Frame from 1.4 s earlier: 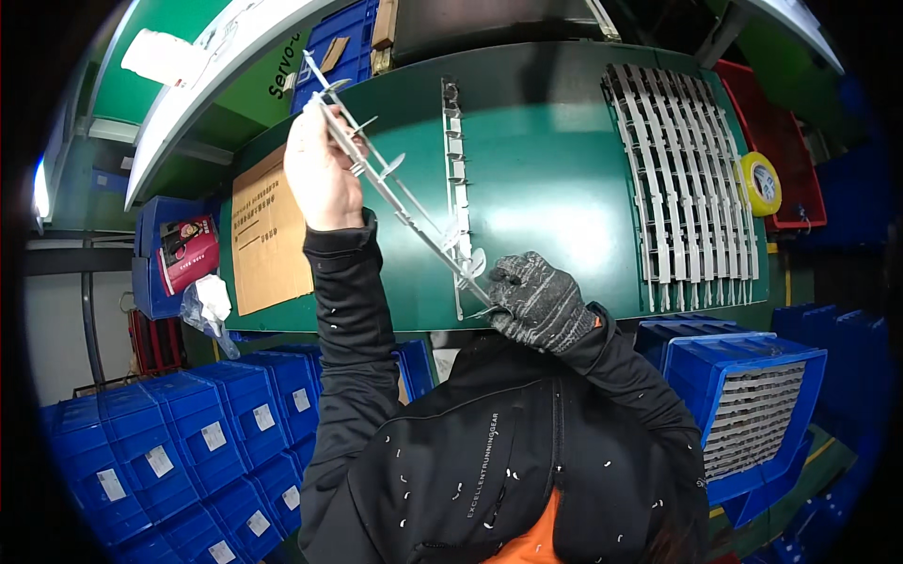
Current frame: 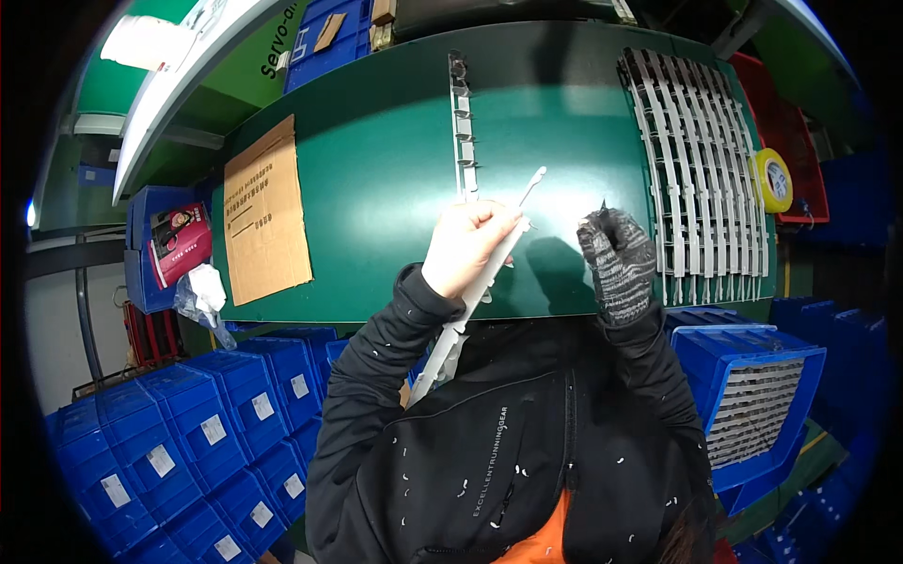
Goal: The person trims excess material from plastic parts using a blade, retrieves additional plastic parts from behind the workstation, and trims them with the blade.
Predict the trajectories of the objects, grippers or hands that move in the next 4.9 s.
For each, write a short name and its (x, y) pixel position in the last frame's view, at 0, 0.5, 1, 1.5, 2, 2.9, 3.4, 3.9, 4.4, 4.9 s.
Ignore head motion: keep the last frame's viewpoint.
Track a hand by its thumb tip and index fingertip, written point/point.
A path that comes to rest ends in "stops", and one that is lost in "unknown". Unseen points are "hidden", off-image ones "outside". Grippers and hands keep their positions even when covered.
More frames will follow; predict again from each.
long gray ribbed plastic part: (477, 289) (296, 287) (468, 210) (517, 252) (506, 234) (520, 226) (523, 220) (537, 240) (570, 155) (581, 145)
small trimming blade: (604, 210) (603, 209) (652, 195) (602, 215) (538, 241) (560, 205) (554, 224) (591, 194) (566, 224) (540, 254)
left hand: (518, 217)/(523, 229) (121, 255)/(150, 288) (272, 235)/(302, 266) (518, 215)/(541, 236) (502, 199)/(530, 219) (516, 216)/(515, 224) (520, 215)/(509, 230) (518, 228)/(527, 224) (468, 243)/(468, 269) (499, 224)/(500, 255)
right hand: (582, 225)/(588, 229) (583, 223)/(572, 235) (624, 189)/(613, 198) (581, 191)/(571, 186) (546, 254)/(555, 247) (577, 220)/(565, 219) (566, 231)/(558, 253) (602, 196)/(592, 196) (669, 173)/(654, 163) (551, 263)/(550, 260)

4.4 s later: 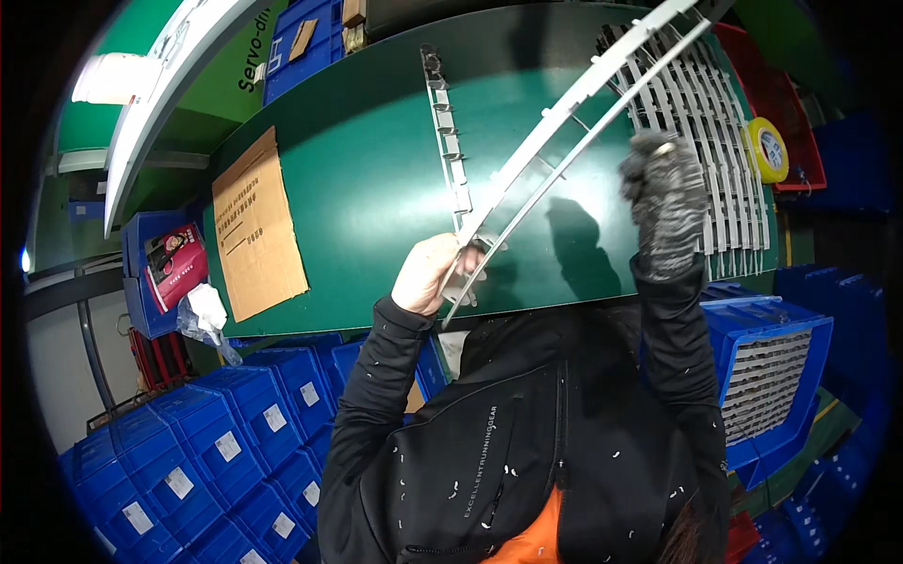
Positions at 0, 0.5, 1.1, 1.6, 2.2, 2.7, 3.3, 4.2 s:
long gray ribbed plastic part: (553, 141) (563, 129) (573, 128) (549, 155) (546, 162) (426, 276) (561, 154) (570, 197)
long gray ribbed plastic part: (453, 162) (453, 162) (453, 162) (453, 162) (452, 164) (329, 169) (455, 166) (562, 196)
small trimming blade: (554, 213) (530, 246) (531, 247) (555, 198) (562, 196) (570, 195) (579, 193) hidden
left hand: (455, 241)/(459, 267) (485, 219)/(490, 250) (509, 229)/(508, 241) (542, 260)/(533, 236) (461, 215)/(444, 197) (379, 250)/(367, 236) (455, 227)/(453, 201) (518, 232)/(521, 208)
right hand: (658, 151)/(641, 142) (543, 255)/(541, 251) (547, 256)/(538, 268) (539, 217)/(554, 196) (558, 209)/(571, 192) (480, 277)/(485, 268) (578, 202)/(589, 189) (570, 242)/(559, 240)

